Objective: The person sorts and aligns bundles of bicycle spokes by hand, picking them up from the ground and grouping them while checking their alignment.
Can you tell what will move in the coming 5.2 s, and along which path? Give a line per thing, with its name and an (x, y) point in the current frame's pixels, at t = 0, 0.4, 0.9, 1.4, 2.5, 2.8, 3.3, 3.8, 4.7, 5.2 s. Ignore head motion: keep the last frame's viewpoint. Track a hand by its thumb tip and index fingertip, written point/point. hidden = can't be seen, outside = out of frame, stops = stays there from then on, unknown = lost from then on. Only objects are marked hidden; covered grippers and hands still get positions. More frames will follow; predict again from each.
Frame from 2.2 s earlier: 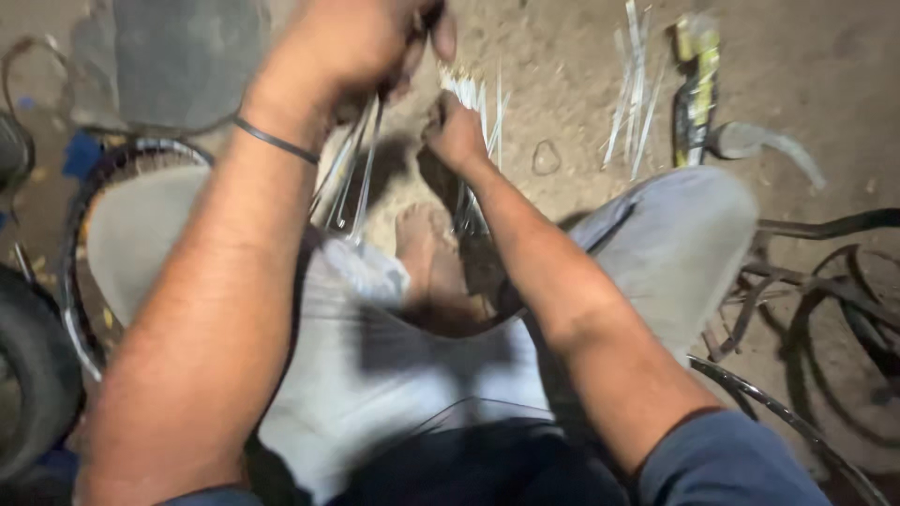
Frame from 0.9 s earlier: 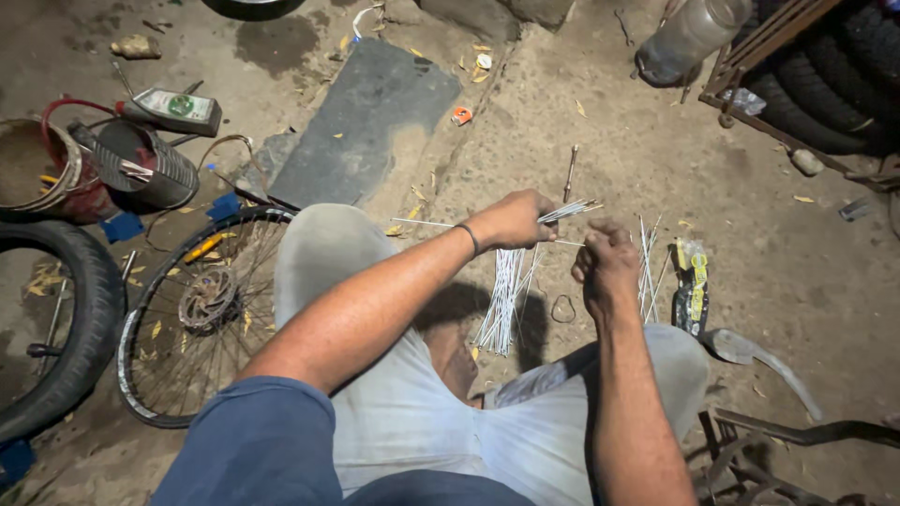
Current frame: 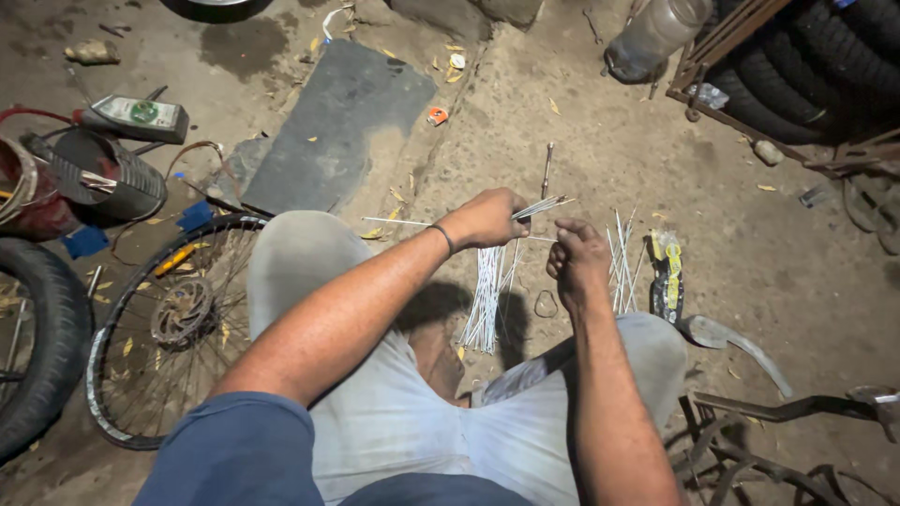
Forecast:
bundle of silver bicycle spokes: (527, 211) (526, 208) (530, 231) (536, 209) (533, 213) (533, 217) (538, 207) (537, 214) (536, 214) (538, 205)
left hand: (524, 233)/(522, 227) (515, 232)/(521, 228) (520, 251)/(514, 247) (532, 231)/(542, 222) (530, 234)/(540, 226) (508, 229)/(533, 234) (540, 225)/(534, 224) (535, 232)/(535, 223) (533, 231)/(533, 221) (514, 228)/(530, 229)
right hand: (562, 230)/(559, 224) (572, 237)/(568, 223) (567, 232)/(566, 226) (588, 226)/(588, 219) (580, 236)/(579, 224) (574, 237)/(572, 227) (572, 231)/(573, 237) (563, 233)/(567, 223) (566, 233)/(559, 229) (572, 239)/(569, 225)

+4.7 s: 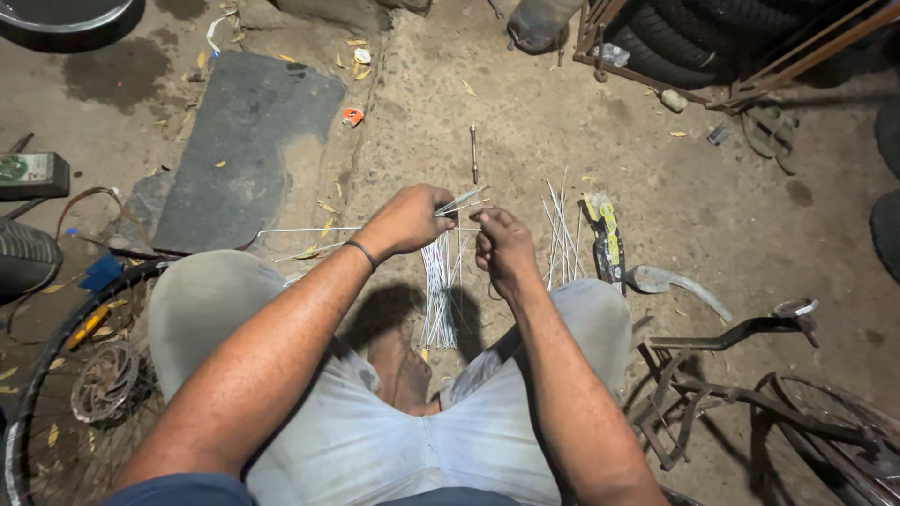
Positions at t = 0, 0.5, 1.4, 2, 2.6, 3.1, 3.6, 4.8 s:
bundle of silver bicycle spokes: (450, 207) (450, 197) (454, 203) (462, 203) (461, 204) (453, 206) (455, 188) (449, 181)
left hand: (451, 224)/(449, 214) (433, 225)/(450, 222) (447, 222)/(455, 217) (449, 224)/(462, 217) (445, 224)/(455, 218) (434, 234)/(445, 230) (456, 220)/(458, 213) (447, 224)/(438, 208)
right hand: (484, 218)/(477, 215) (491, 223)/(484, 209) (485, 216)/(480, 208) (488, 215)/(487, 211) (488, 220)/(481, 212) (482, 225)/(479, 217) (500, 211)/(502, 218) (493, 214)/(487, 208)

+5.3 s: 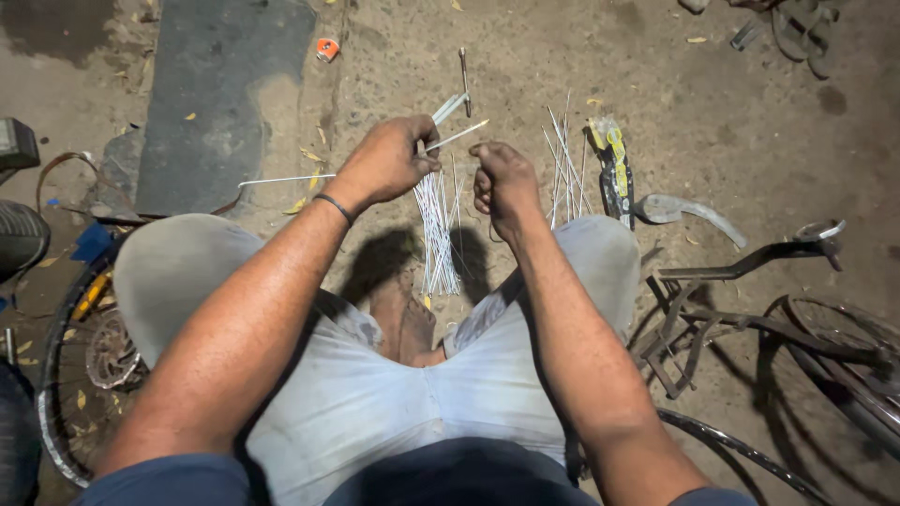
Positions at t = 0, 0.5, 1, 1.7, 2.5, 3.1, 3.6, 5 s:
bundle of silver bicycle spokes: (439, 115) (439, 121) (427, 132) (446, 136) (445, 133) (444, 133) (445, 133) (440, 144)
left hand: (438, 170)/(428, 153) (437, 170)/(428, 157) (421, 170)/(438, 163) (437, 170)/(458, 157) (429, 169)/(453, 158) (424, 171)/(452, 160) (424, 170)/(451, 157) (449, 173)/(427, 173)

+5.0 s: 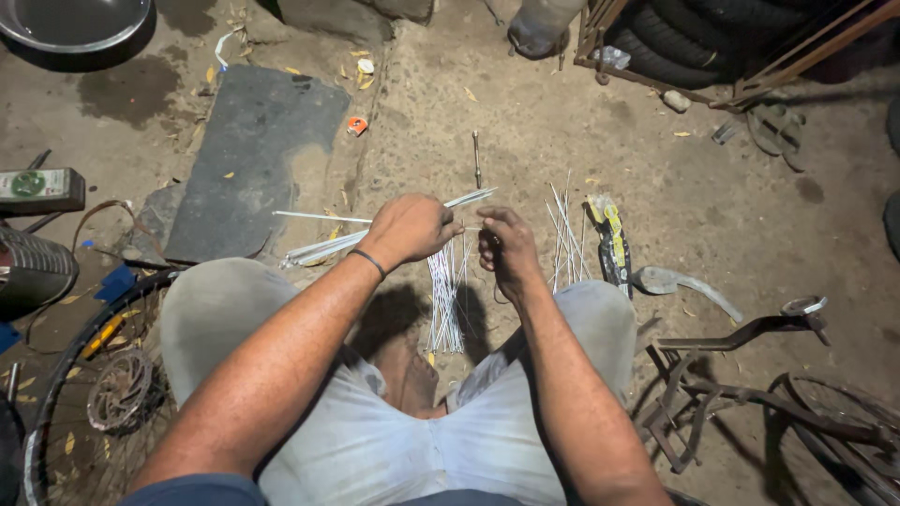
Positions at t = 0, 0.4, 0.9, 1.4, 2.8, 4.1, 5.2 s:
bundle of silver bicycle spokes: (453, 204) (455, 209) (448, 200) (447, 200) (386, 250) (375, 258) (385, 283)
left hand: (460, 229)/(439, 228) (457, 234)/(435, 234) (455, 234)/(434, 232) (453, 233)/(433, 231) (383, 253)/(404, 244) (389, 250)/(398, 248) (436, 256)/(428, 266)
right hand: (487, 220)/(482, 213) (488, 226)/(483, 216) (487, 225)/(484, 220) (485, 220)/(479, 213) (545, 251)/(542, 249) (456, 287)/(463, 280) (450, 284)/(447, 289)

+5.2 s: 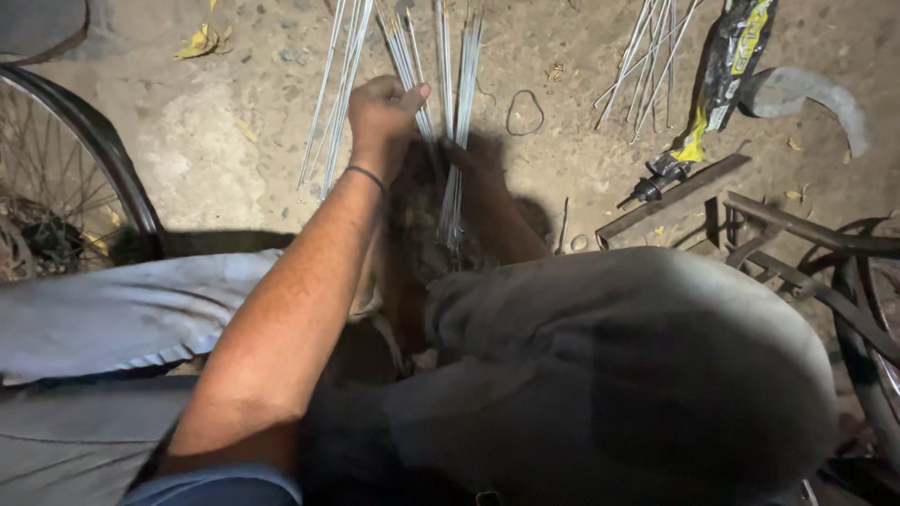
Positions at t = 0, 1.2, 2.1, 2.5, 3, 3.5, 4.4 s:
large bundle of silver bicycle spokes: (457, 126) (462, 141) (530, 380) stops
bundle of silver bicycle spokes: (412, 87) (322, 188) (469, 351) (457, 308) (525, 176) (495, 180) (469, 129)
left hand: (421, 87)/(407, 105) (373, 130)/(387, 130) (598, 343)/(597, 334) (586, 293)/(581, 298) (538, 233)/(535, 214) (506, 233)/(500, 217) (456, 171)/(482, 154)
right hand: (446, 143)/(440, 148) (487, 187)/(492, 189) (756, 264)/(709, 205) (685, 203)/(682, 185) (676, 186)/(652, 192) (595, 174)/(598, 128) (586, 178)/(572, 142)

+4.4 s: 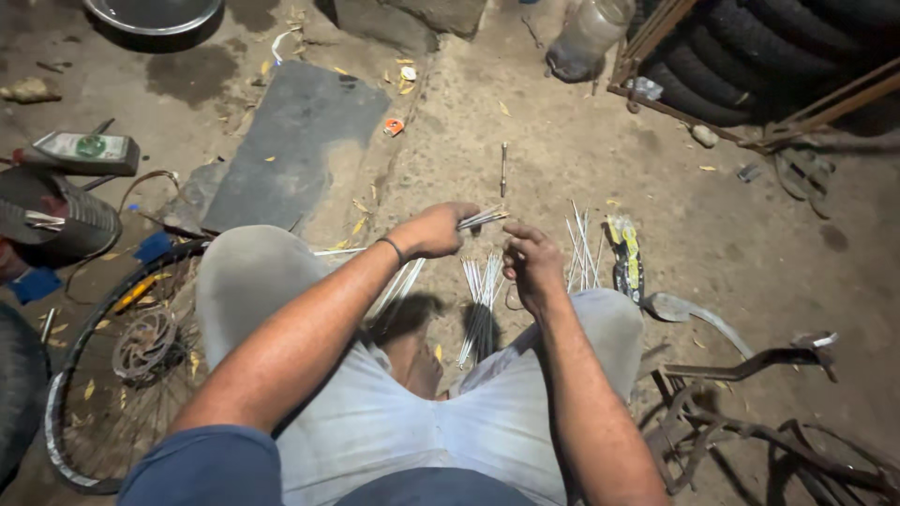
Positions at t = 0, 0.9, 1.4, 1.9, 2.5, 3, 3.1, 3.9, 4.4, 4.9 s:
left hand: (463, 238)/(474, 236) (488, 244)/(483, 248) (481, 240)/(475, 231) (478, 245)/(473, 233) stops

